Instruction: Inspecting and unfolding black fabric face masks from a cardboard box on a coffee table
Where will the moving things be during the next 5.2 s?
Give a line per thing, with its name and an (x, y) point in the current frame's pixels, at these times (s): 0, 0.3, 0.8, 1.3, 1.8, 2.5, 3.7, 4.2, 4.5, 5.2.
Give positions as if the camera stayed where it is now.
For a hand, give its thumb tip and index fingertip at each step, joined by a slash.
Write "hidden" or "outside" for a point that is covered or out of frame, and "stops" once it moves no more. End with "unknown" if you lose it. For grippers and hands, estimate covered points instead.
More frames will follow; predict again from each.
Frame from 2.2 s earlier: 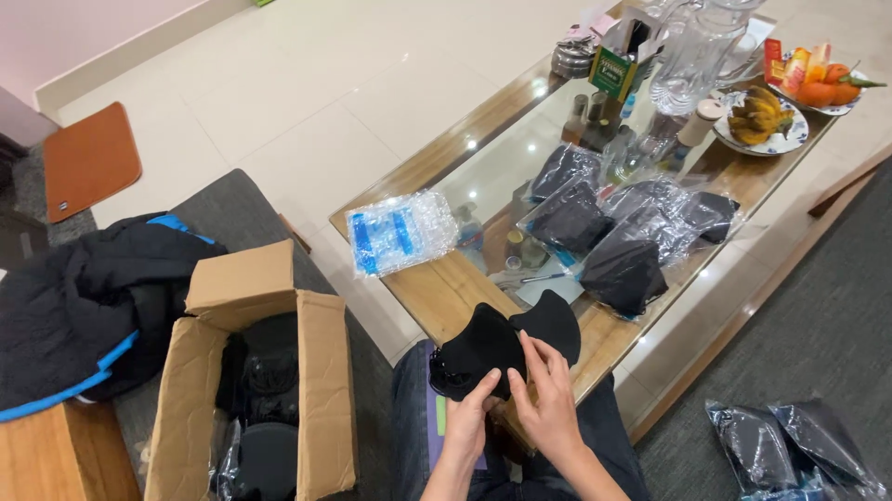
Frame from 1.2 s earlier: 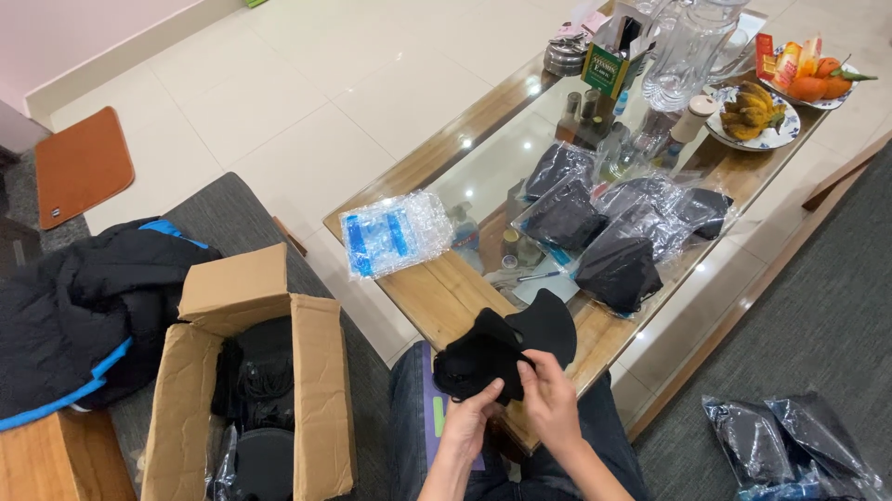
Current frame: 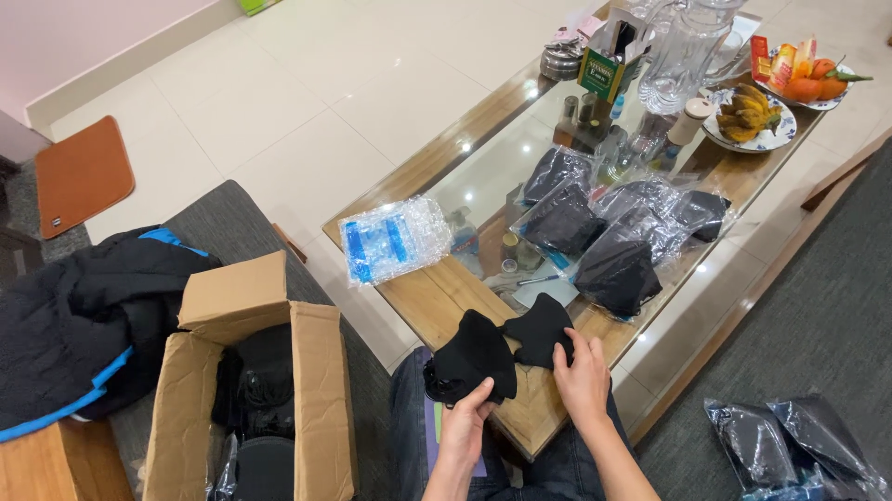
black fabric face mask: hidden hidden hidden (481, 353) (483, 368) (543, 330) stops
right hand: (559, 348)/(568, 331) (546, 350)/(545, 333) (511, 380)/(509, 349) (514, 376)/(514, 363) (522, 378)/(519, 367) (568, 346)/(575, 334) (515, 373)/(524, 336) (513, 375)/(514, 344) (508, 382)/(509, 361) (529, 368)/(525, 357)

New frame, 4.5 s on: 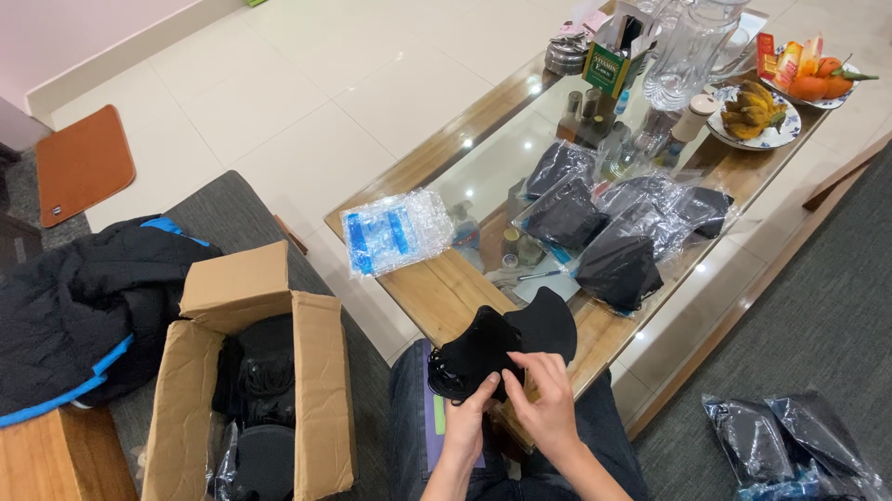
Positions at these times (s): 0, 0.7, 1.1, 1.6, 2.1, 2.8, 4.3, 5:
black fabric face mask: (479, 351) (491, 357) (543, 326) (544, 326) (543, 325) (550, 319) hidden hidden
black fabric face mask: hidden hidden hidden hidden hidden (493, 357) (543, 326) (546, 326)
left hand: (492, 380)/(491, 371) (477, 380)/(477, 369) (476, 377)/(471, 366) (485, 380)/(479, 369) (494, 385)/(492, 372) (502, 391)/(499, 380) (477, 379)/(474, 371) (486, 380)/(484, 370)
right hand: (509, 377)/(510, 357) (530, 364)/(526, 353) (567, 339)/(571, 332) (563, 341)/(581, 317) (559, 342)/(564, 325) (526, 363)/(521, 346) (564, 342)/(568, 336) (564, 343)/(580, 321)

